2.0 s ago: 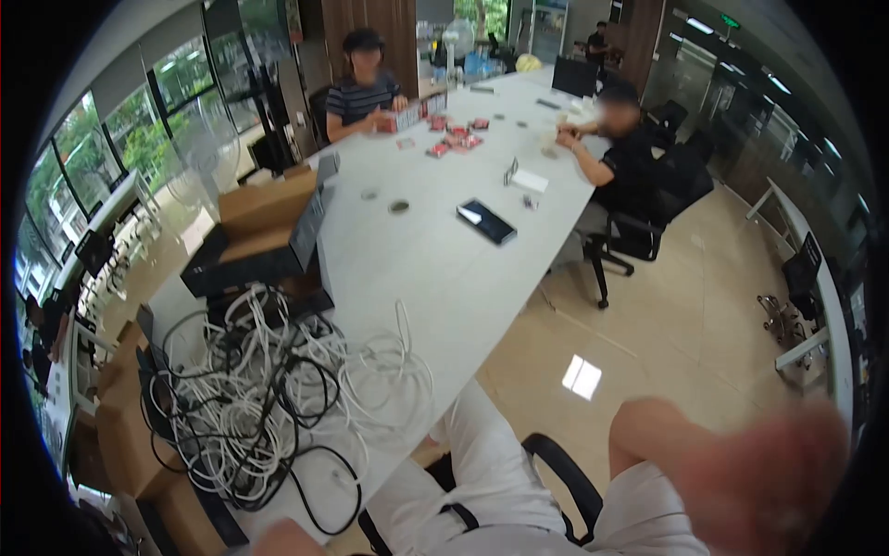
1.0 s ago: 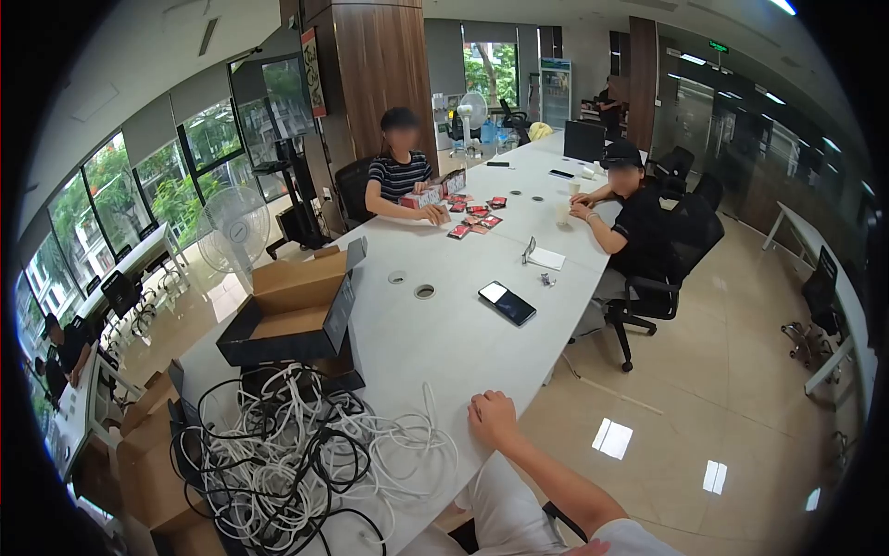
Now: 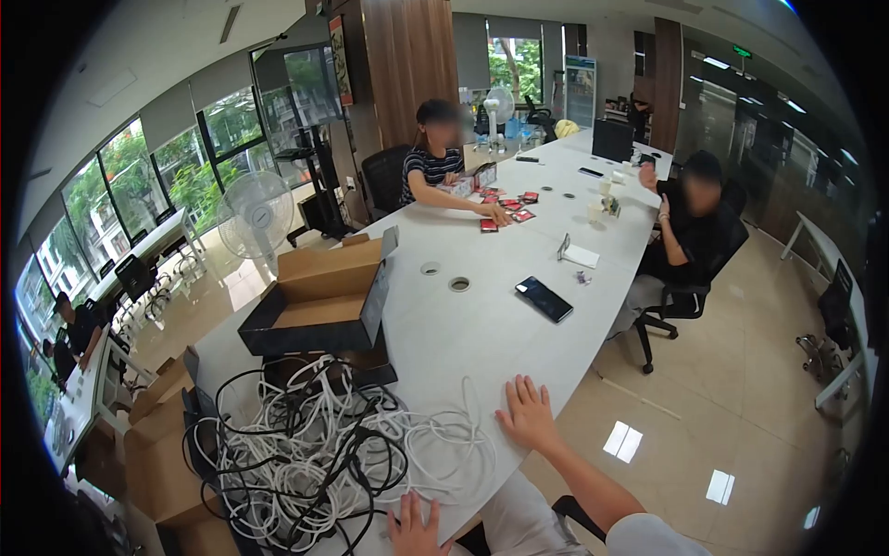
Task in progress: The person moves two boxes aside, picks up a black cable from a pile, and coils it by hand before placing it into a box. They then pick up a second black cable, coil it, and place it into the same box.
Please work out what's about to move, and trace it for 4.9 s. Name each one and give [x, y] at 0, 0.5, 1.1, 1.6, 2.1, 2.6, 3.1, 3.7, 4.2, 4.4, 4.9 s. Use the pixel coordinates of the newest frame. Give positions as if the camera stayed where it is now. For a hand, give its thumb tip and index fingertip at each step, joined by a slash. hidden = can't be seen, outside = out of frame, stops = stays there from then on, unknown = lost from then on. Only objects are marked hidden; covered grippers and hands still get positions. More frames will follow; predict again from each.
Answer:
open black cardboard box: [322, 302] [322, 302] [322, 302] [322, 302] [322, 302] [322, 302] [322, 302] [322, 302] [320, 301] [331, 290] [447, 281]
left hand: [444, 539]/[435, 503] [439, 541]/[441, 516] [438, 542]/[445, 515] [441, 540]/[449, 513] [438, 539]/[448, 512] [435, 543]/[443, 512] [430, 549]/[434, 525] outside outside outside outside/[376, 554]

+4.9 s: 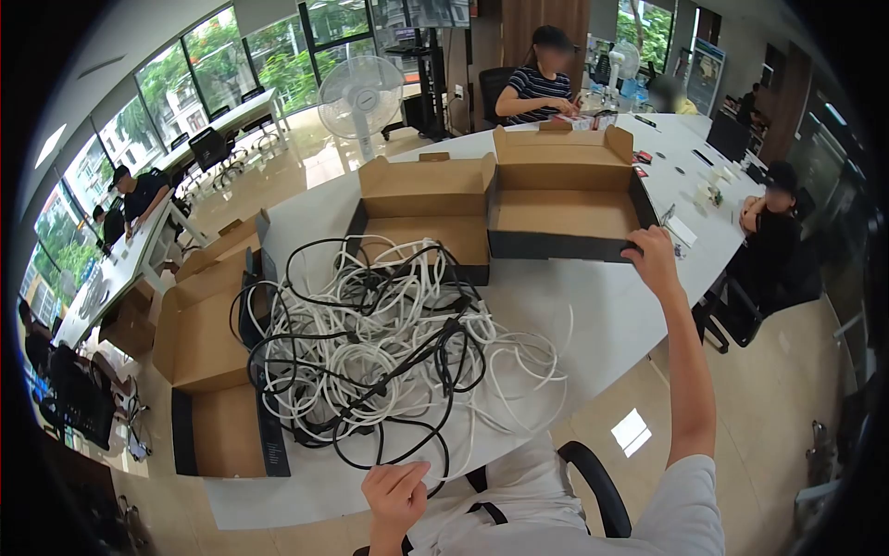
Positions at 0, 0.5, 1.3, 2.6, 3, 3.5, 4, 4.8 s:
open black cardboard box: [567, 203] [571, 239] [565, 246] stops
left hand: [414, 478]/[426, 465] [487, 462]/[502, 448] [466, 467]/[481, 452] [529, 420]/[539, 406] [539, 429]/[550, 403] [522, 424]/[528, 402] [514, 475]/[528, 457] [413, 475]/[404, 446]
right hand: [626, 253]/[632, 244] [621, 298]/[625, 290] [605, 312]/[611, 301] stops

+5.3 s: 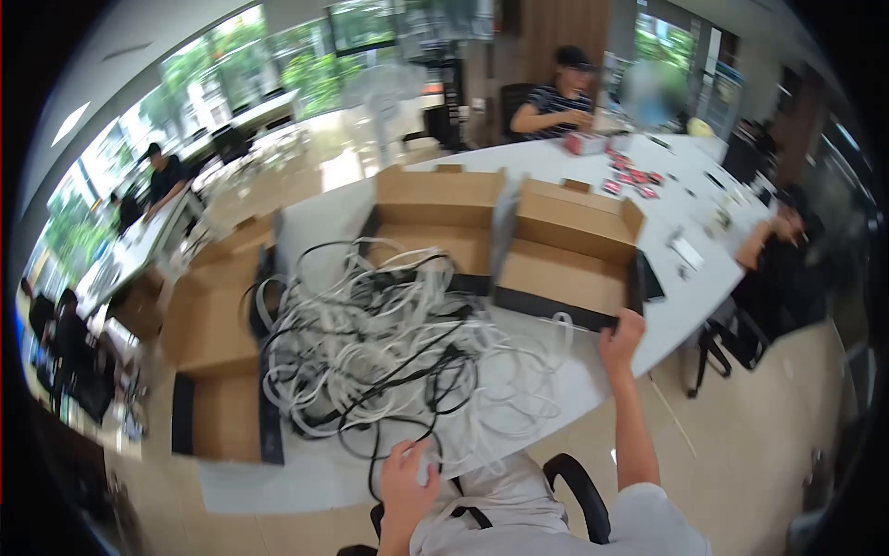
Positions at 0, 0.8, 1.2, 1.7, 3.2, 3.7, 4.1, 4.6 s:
thick black cable: [442, 375] [442, 375] [415, 360] [419, 330] [460, 327] [429, 300] [388, 282] [369, 311]
left hand: [429, 468]/[424, 444] [440, 401]/[425, 340] [405, 400]/[392, 355] [417, 379]/[410, 336] [431, 355]/[429, 329] [374, 306]/[377, 296] [365, 330]/[344, 298] [330, 301]/[316, 274]
right hand: [612, 331]/[619, 315] [503, 327]/[496, 306] [487, 351]/[474, 323] [450, 355]/[445, 336] [482, 324]/[477, 315] [490, 280]/[475, 296] [439, 251]/[420, 266] [394, 296]/[404, 311]

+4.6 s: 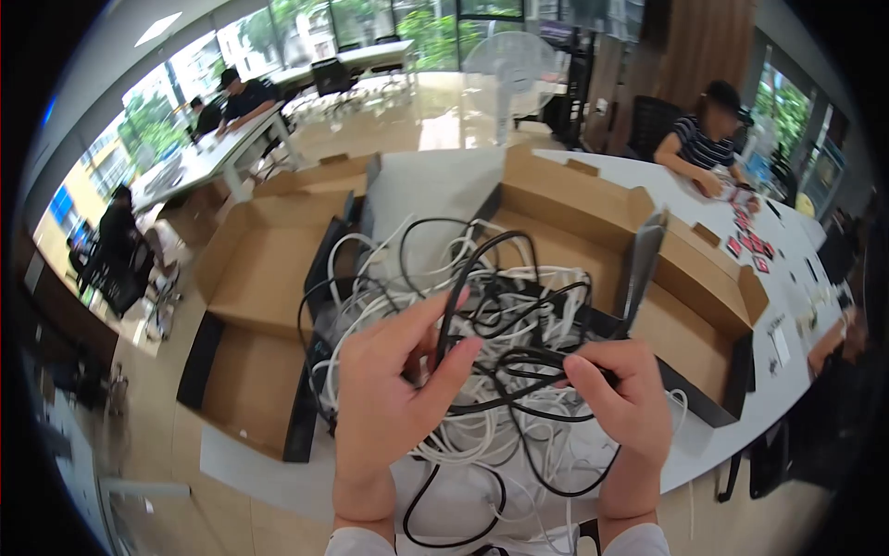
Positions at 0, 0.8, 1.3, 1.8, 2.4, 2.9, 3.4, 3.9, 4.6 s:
thick black cable: [511, 361] [536, 346] [594, 340] [534, 301] [534, 299] [530, 328] [586, 336] [599, 427] [610, 415]
left hand: [470, 347]/[457, 295] [399, 311]/[432, 308] [498, 338]/[524, 318] [437, 285]/[462, 252] [466, 324]/[468, 277] [460, 324]/[416, 263] [573, 410]/[507, 319] [502, 432]/[475, 362] [370, 466]/[402, 330]
right hand: [569, 363]/[568, 383] [565, 405]/[570, 315] [674, 300]/[687, 288] [628, 310]/[630, 276] [522, 407]/[533, 375] [579, 445]/[597, 409] [554, 438]/[552, 413] [483, 498]/[515, 476] [575, 533]/[598, 476]

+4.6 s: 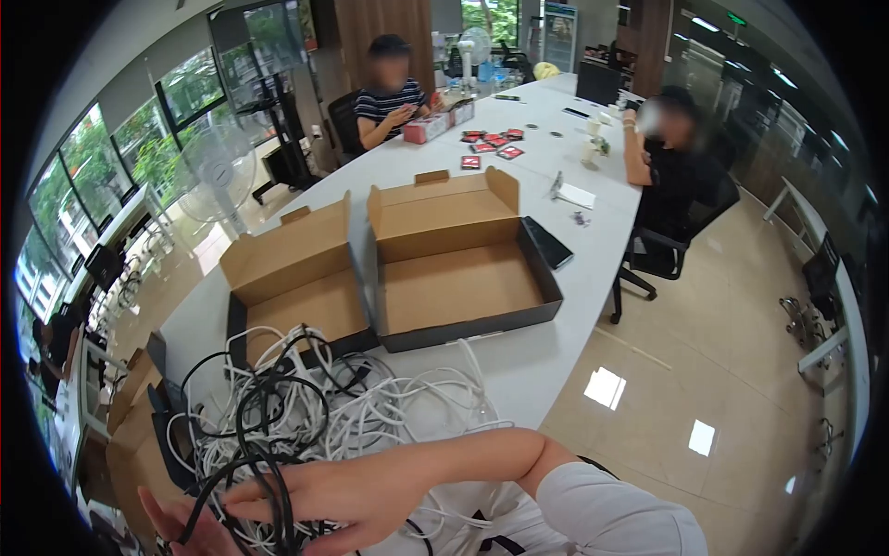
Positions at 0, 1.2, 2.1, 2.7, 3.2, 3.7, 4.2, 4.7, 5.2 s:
thick black cable: [264, 466] [329, 442] [247, 438] [273, 407] [228, 435] [233, 466] [300, 477] [313, 490] [271, 469]
left hand: [170, 550]/[144, 485] [246, 459]/[247, 456] [205, 479]/[194, 450] [265, 489]/[275, 456] [168, 474]/[188, 466] [162, 513]/[179, 467] outside/[244, 502] [299, 507]/[271, 435] [218, 470]/[208, 433]
right hand: [324, 553]/[237, 517] [413, 270]/[375, 302] [277, 388]/[262, 402] [316, 316]/[288, 324] [308, 343]/[283, 350] [279, 432]/[247, 416] [268, 438]/[237, 362] [277, 467]/[230, 408] [271, 428]/[231, 354]

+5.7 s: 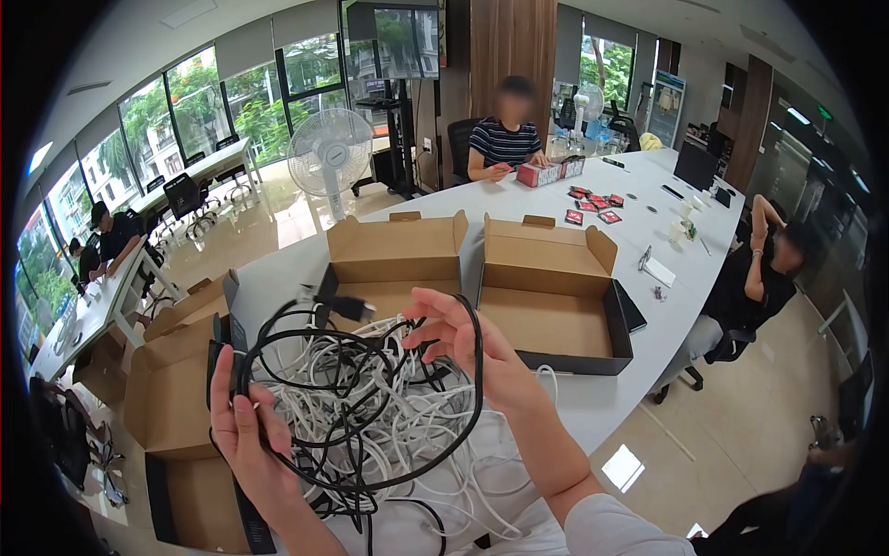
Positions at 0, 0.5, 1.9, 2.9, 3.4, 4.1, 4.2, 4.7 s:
thick black cable: [347, 396] [389, 450] [402, 404] [398, 431] [406, 449] [405, 445] [404, 437] [404, 434]
left hand: [235, 392]/[224, 354] [347, 450]/[353, 405] [340, 480]/[363, 444] [324, 450]/[378, 454] [340, 445]/[400, 457] [346, 458]/[386, 446] [340, 458]/[379, 442] [332, 464]/[354, 442]
right hand: [460, 330]/[417, 296] [445, 391]/[438, 339] [434, 357]/[417, 349] [399, 405]/[396, 381] [411, 423]/[386, 402] [405, 415]/[380, 363] [404, 407]/[385, 349] [415, 398]/[400, 372]

